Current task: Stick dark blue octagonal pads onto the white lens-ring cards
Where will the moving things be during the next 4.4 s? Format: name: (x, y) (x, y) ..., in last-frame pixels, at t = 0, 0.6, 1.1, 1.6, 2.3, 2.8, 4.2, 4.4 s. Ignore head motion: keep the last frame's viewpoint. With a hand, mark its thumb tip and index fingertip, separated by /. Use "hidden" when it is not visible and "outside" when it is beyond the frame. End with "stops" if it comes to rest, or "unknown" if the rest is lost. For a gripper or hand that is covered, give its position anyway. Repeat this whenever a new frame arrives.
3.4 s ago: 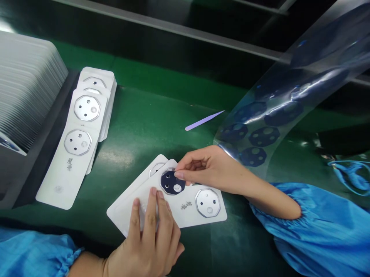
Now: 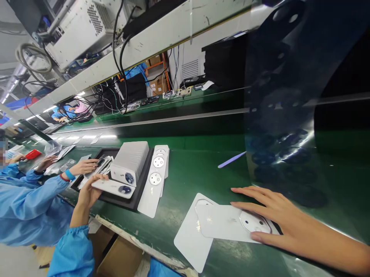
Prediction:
white lens-ring card: (114, 187) (124, 178) (137, 177) stops
white lens-ring card: (234, 222) (235, 237) (241, 233) (248, 246) (246, 248) (245, 246) (245, 237) (246, 236)
white lens-ring card: (193, 237) (193, 237) (196, 219) stops
dark blue octagonal pad: (125, 189) (130, 181) (133, 180) stops
dark blue octagonal pad: hidden hidden hidden (264, 191) (251, 193) (252, 189) (236, 210) (234, 204)
clear film strip of blue pads: (283, 115) (283, 115) (283, 115) (283, 115) (268, 105) (268, 107) (262, 137) (262, 137)
left hand: (100, 175)/(102, 180) (120, 181)/(113, 168) (232, 257)/(249, 262) (239, 254)/(260, 237) (247, 260)/(256, 235) (250, 262)/(255, 233) (240, 248)/(248, 239) (246, 262)/(250, 239)
right hand: (247, 232)/(231, 206) (250, 236)/(232, 213) (281, 184)/(267, 175) (261, 196)/(251, 179) (252, 199)/(244, 181) (260, 201)/(261, 203) (238, 205)/(232, 191) (235, 200)/(232, 191)

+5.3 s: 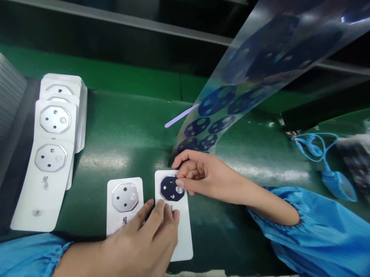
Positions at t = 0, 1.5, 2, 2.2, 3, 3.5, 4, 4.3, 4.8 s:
white lens-ring card: (175, 215) (174, 216) (174, 217) (174, 216) (163, 216) (163, 216) (173, 237) outside outside
dark blue octagonal pad: (172, 189) (174, 188) (176, 189) (176, 188) (171, 196) (171, 196) (183, 248) outside outside
left hand: (171, 239)/(179, 216) (170, 236)/(178, 215) (176, 232)/(176, 199) (176, 230)/(171, 193) (177, 258)/(188, 230) (173, 274)/(171, 273) outside/(134, 272) outside outside
right hand: (175, 184)/(175, 171) (175, 184)/(175, 173) (174, 180)/(173, 177) (172, 174)/(180, 169) (173, 163)/(176, 165) (183, 160)/(166, 144) (176, 159)/(163, 146) (179, 161)/(167, 149) (179, 162)/(167, 149)

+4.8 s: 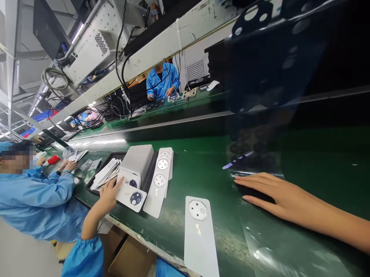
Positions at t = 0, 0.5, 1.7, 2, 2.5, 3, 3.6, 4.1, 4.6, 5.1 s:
white lens-ring card: (129, 196) (126, 181) (138, 186) stops
white lens-ring card: (200, 235) (200, 235) (200, 235) (200, 235) (203, 234) (207, 241) stops
dark blue octagonal pad: (136, 199) (132, 184) (134, 188) stops
dark blue octagonal pad: hidden hidden (214, 190) (210, 190) (194, 200) (197, 202) stops
left hand: (113, 197)/(124, 179) (122, 187)/(121, 173) (216, 189)/(210, 195) (210, 191)/(206, 193) (222, 268)/(225, 264) (219, 262)/(220, 255) (221, 268)/(220, 257) stops
right hand: (246, 193)/(234, 184) (248, 191)/(241, 183) (226, 186)/(217, 183) (214, 183)/(215, 186) (196, 196)/(194, 195) (198, 198)/(195, 195) (200, 198)/(200, 201) stops

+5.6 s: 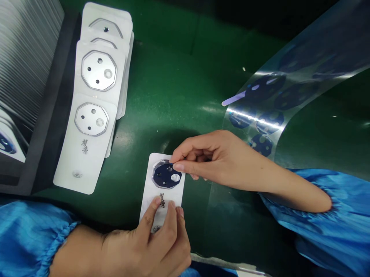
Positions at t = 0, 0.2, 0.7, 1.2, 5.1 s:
right hand: (173, 166)/(172, 169) (173, 167)/(173, 170) (173, 167)/(173, 170) (171, 167)/(172, 170) (146, 228)/(144, 219)

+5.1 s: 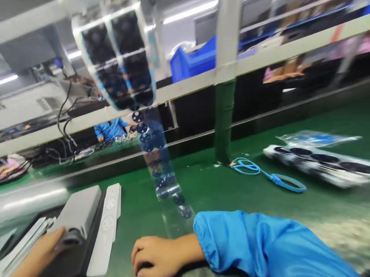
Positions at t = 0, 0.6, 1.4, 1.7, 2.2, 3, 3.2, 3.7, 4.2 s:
white lens-ring card: hidden (64, 243) (64, 244) (64, 240) (68, 235) stops
dark blue octagonal pad: hidden hidden (73, 247) (73, 242) (76, 237) stops
right hand: outside (163, 205)/(158, 206) (181, 208)/(172, 198) (181, 212)/(172, 193) (178, 208)/(175, 204) (177, 215)/(179, 220) (178, 207)/(178, 212) (176, 203)/(172, 198) (178, 199)/(179, 201)

